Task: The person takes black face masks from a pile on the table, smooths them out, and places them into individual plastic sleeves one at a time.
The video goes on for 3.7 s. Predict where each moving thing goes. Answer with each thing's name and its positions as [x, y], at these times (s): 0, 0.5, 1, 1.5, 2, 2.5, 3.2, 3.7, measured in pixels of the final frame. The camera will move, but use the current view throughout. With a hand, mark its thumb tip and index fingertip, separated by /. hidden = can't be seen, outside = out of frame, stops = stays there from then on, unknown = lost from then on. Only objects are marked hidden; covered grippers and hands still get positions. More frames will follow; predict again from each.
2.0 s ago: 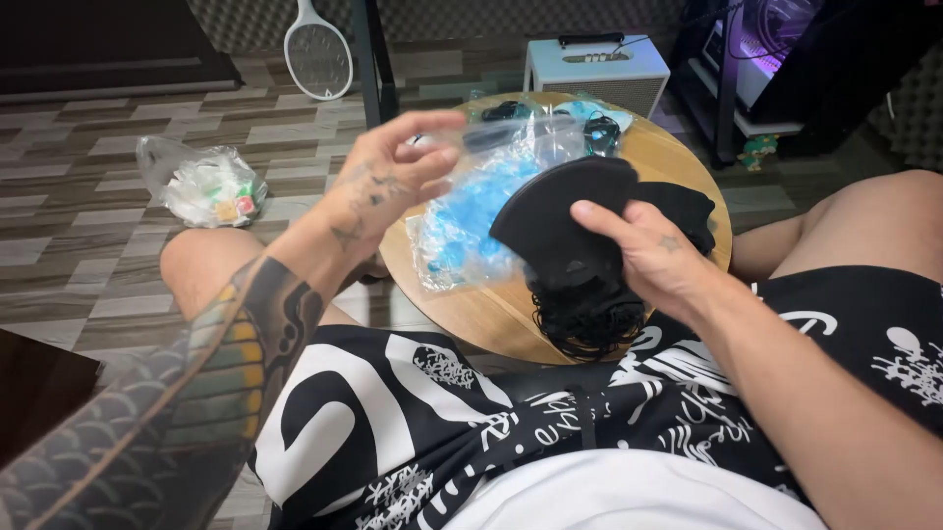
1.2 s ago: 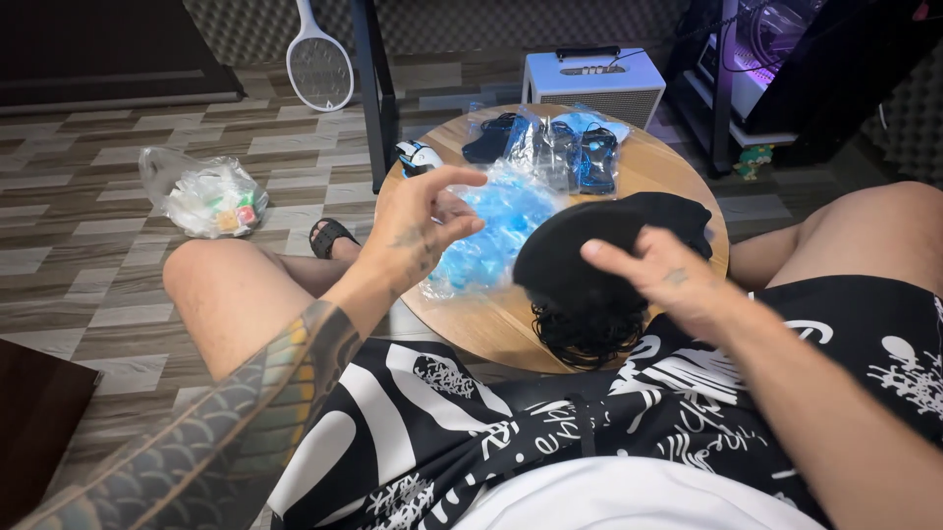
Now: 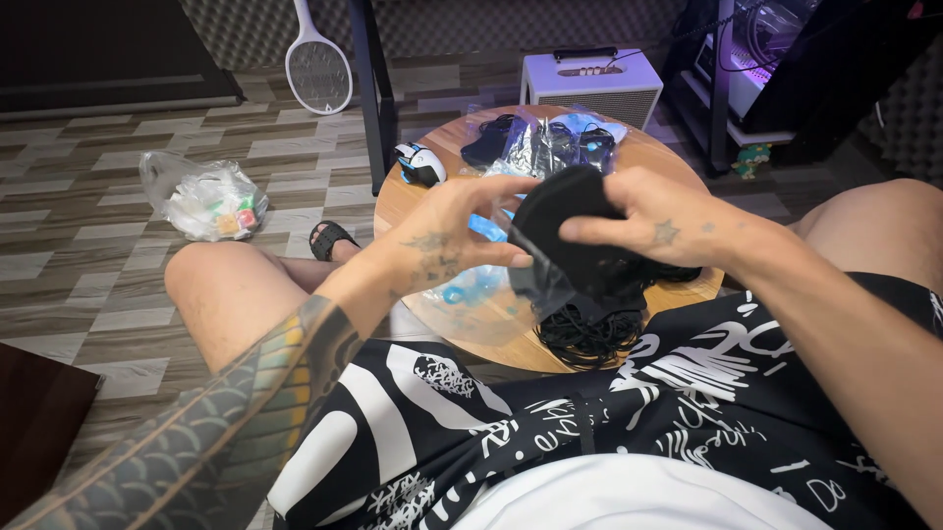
stack of black face masks: [572, 233] [548, 266] [570, 228] [541, 213] [534, 215] [537, 217] [544, 199] [568, 262]
clear plastic sleeve: [494, 283] [476, 296] [528, 226] [521, 206] [528, 208] [540, 211] [541, 191] [571, 247]
left hand: [536, 263]/[550, 179] [551, 252]/[560, 136] [494, 134]/[445, 122] [505, 154]/[514, 183] [515, 187]/[522, 195] [539, 188]/[523, 192] [526, 191]/[507, 183] [548, 177]/[538, 158]
right hand: [554, 233]/[556, 237] [564, 229]/[540, 241] [598, 203]/[579, 225] [595, 192]/[553, 184] [605, 205]/[555, 183] [572, 175]/[543, 152] [610, 194]/[579, 195] [605, 228]/[591, 213]

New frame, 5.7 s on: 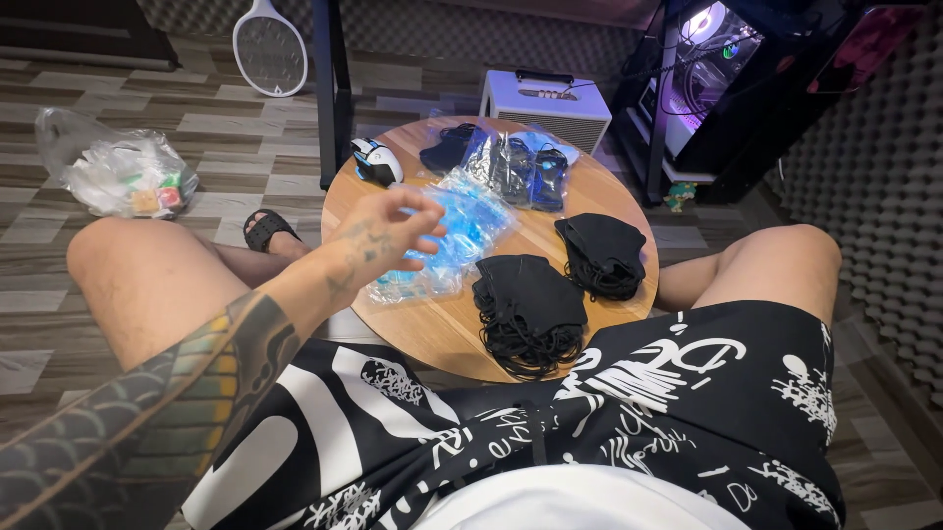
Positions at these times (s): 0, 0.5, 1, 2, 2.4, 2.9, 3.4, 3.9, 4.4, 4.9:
bunch of black face masks: [530, 291] [530, 291] [530, 291] [530, 291] [518, 271] [473, 265] [472, 262] [453, 258] [488, 255] [503, 269]
black face mask: hidden hidden hidden hidden hidden [536, 286] [536, 286] [553, 232] [503, 259] [515, 269]
left hand: [438, 216]/[440, 213] [438, 242]/[437, 239] [451, 224]/[454, 241] [477, 248]/[476, 255] [522, 248]/[509, 240] [468, 249]/[469, 245] [455, 253]/[451, 241] [419, 245]/[422, 237] [486, 239]/[477, 227] [493, 256]/[487, 253]

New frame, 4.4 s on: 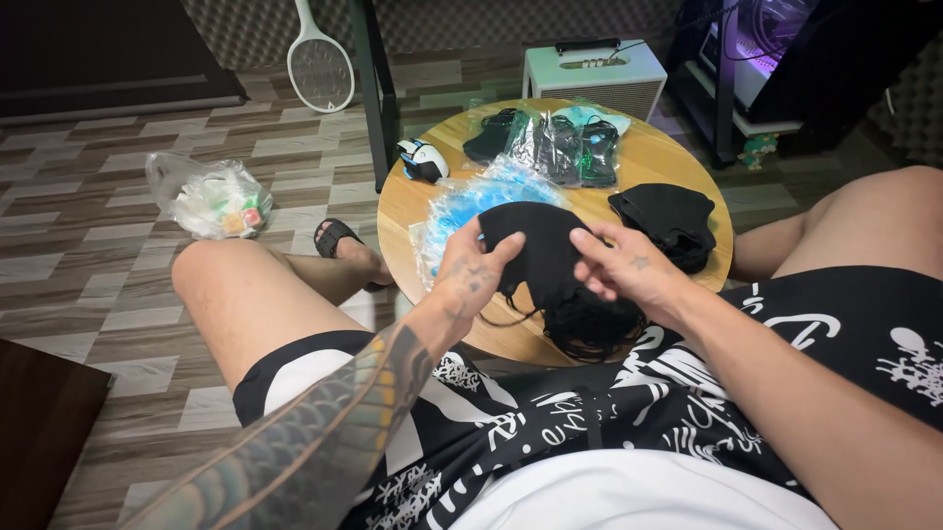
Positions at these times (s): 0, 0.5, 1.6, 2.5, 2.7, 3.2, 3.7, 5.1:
bunch of black face masks: [528, 247] [545, 260] [523, 265] [499, 259] [534, 259] [547, 266] [540, 264] [513, 262]
black face mask: hidden hidden [594, 272] [569, 244] [550, 258] [550, 266] [545, 264] hidden
left hand: [520, 232]/[513, 220] [531, 249]/[527, 245] [507, 254]/[506, 242] [485, 256]/[476, 248] [510, 243]/[512, 232] [525, 227]/[518, 239] [535, 257]/[537, 262] [508, 256]/[489, 254]
right hand: [573, 231]/[579, 229] [607, 237]/[597, 256] [616, 288]/[633, 255] [616, 232]/[612, 225] [596, 252]/[593, 245] [593, 249]/[587, 256] [588, 249]/[581, 257] [643, 247]/[645, 243]

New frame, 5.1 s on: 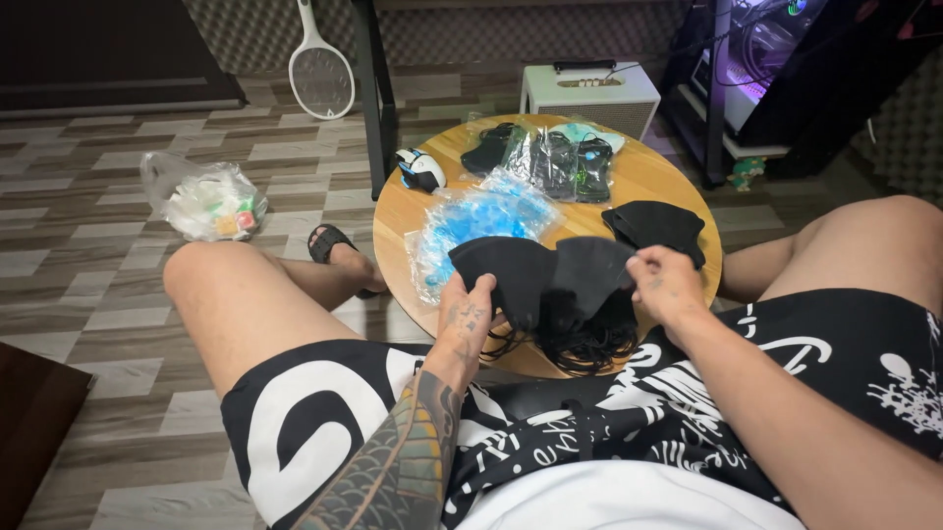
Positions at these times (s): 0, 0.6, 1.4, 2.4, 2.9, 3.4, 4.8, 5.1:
bunch of black face masks: [504, 275] [528, 275] [555, 289] [541, 292] [514, 284] [508, 284] [504, 283] [492, 280]
black face mask: [594, 274] [551, 278] [555, 289] [541, 292] hidden hidden hidden hidden
black face mask: hidden hidden hidden hidden [580, 289] [580, 289] [591, 283] [605, 262]
left hand: [499, 269]/[481, 267] [522, 272]/[522, 273] [504, 248]/[509, 240] [538, 282]/[531, 280] [513, 270]/[508, 274] [510, 272]/[505, 275] [502, 271]/[485, 273] [476, 274]/[450, 274]
right hand: [632, 265]/[634, 261] [594, 262]/[590, 256] [589, 260]/[577, 269] [581, 253]/[568, 264] [596, 304]/[616, 277] [594, 302]/[614, 285] [624, 282]/[624, 274] [652, 257]/[648, 249]

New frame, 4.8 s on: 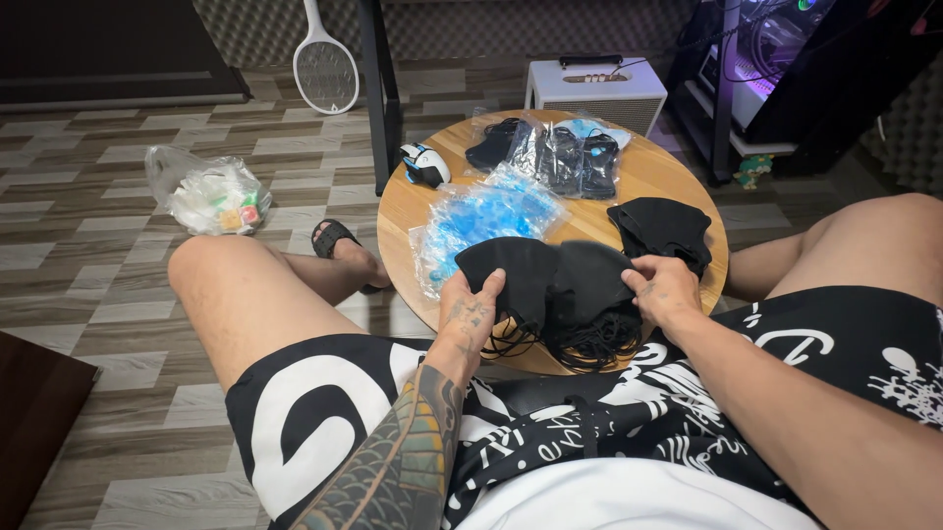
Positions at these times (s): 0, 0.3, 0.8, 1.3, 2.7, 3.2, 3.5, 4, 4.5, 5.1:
bunch of black face masks: [508, 275] [496, 272] [530, 273] [551, 284] [497, 266] [501, 268] [482, 264] [541, 276] [545, 281] [560, 284]
black face mask: [595, 277] [610, 255] [562, 281] [554, 284] hidden hidden hidden hidden hidden hidden
black face mask: hidden hidden hidden hidden [578, 282] [576, 278] [611, 230] [556, 278] [548, 281] [560, 284]
left hand: [507, 263]/[490, 266] [480, 267]/[454, 267] [520, 237]/[509, 260] [540, 249]/[531, 255] [488, 258]/[476, 262] [494, 259]/[481, 262] [464, 267]/[448, 269] [543, 265]/[540, 270] [528, 257]/[531, 258] [511, 249]/[522, 242]
right hand: [628, 276]/[629, 267] [658, 251]/[654, 242] [579, 250]/[578, 239] [579, 250]/[567, 242] [595, 288]/[613, 265] [609, 283]/[620, 277] [645, 241]/[644, 237] [589, 258]/[584, 246] [584, 255]/[580, 260] [586, 249]/[573, 247]

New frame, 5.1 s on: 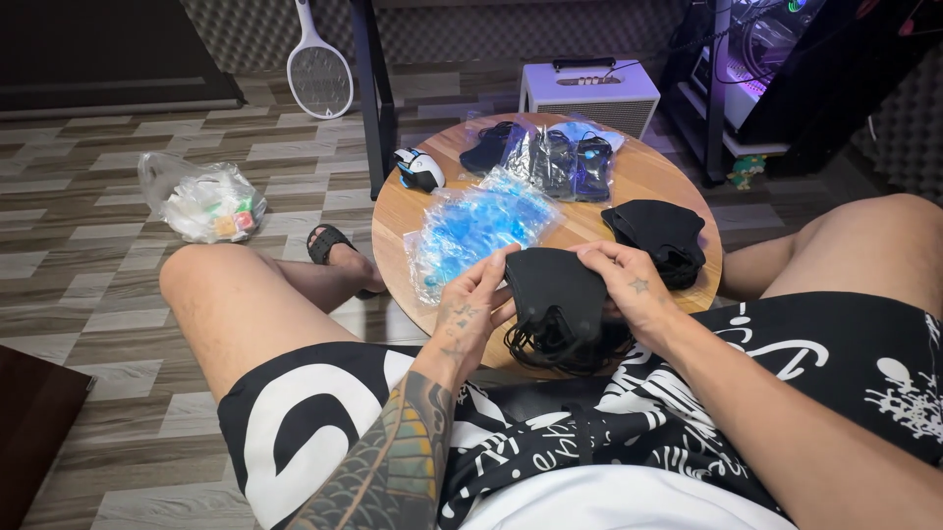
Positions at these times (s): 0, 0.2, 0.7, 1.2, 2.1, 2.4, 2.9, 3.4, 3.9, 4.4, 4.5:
bunch of black face masks: [554, 289] [551, 287] [550, 285] [500, 277] [494, 276] [490, 273] [534, 281] [536, 281] [555, 284] [550, 283] [546, 281]
black face mask: hidden hidden hidden [571, 284] [582, 265] [586, 222] [540, 283] [539, 283] [555, 284] [550, 283] [546, 281]
left hand: [504, 254]/[516, 246] [498, 252]/[514, 245] [495, 239]/[517, 247] [498, 267]/[491, 272] [492, 264]/[485, 269] [481, 270]/[471, 276] [538, 272]/[537, 280] [519, 257]/[528, 266] [505, 248]/[516, 240] [554, 282]/[550, 282] [542, 282]/[538, 281]
right hand: [580, 252]/[567, 251] [578, 254]/[563, 251] [573, 250]/[561, 250] [593, 274]/[599, 269] [621, 268]/[627, 262] [627, 233]/[624, 226] [582, 265]/[579, 259] [578, 256]/[572, 252] [582, 250]/[569, 250] [583, 241]/[571, 249] [591, 238]/[574, 249]

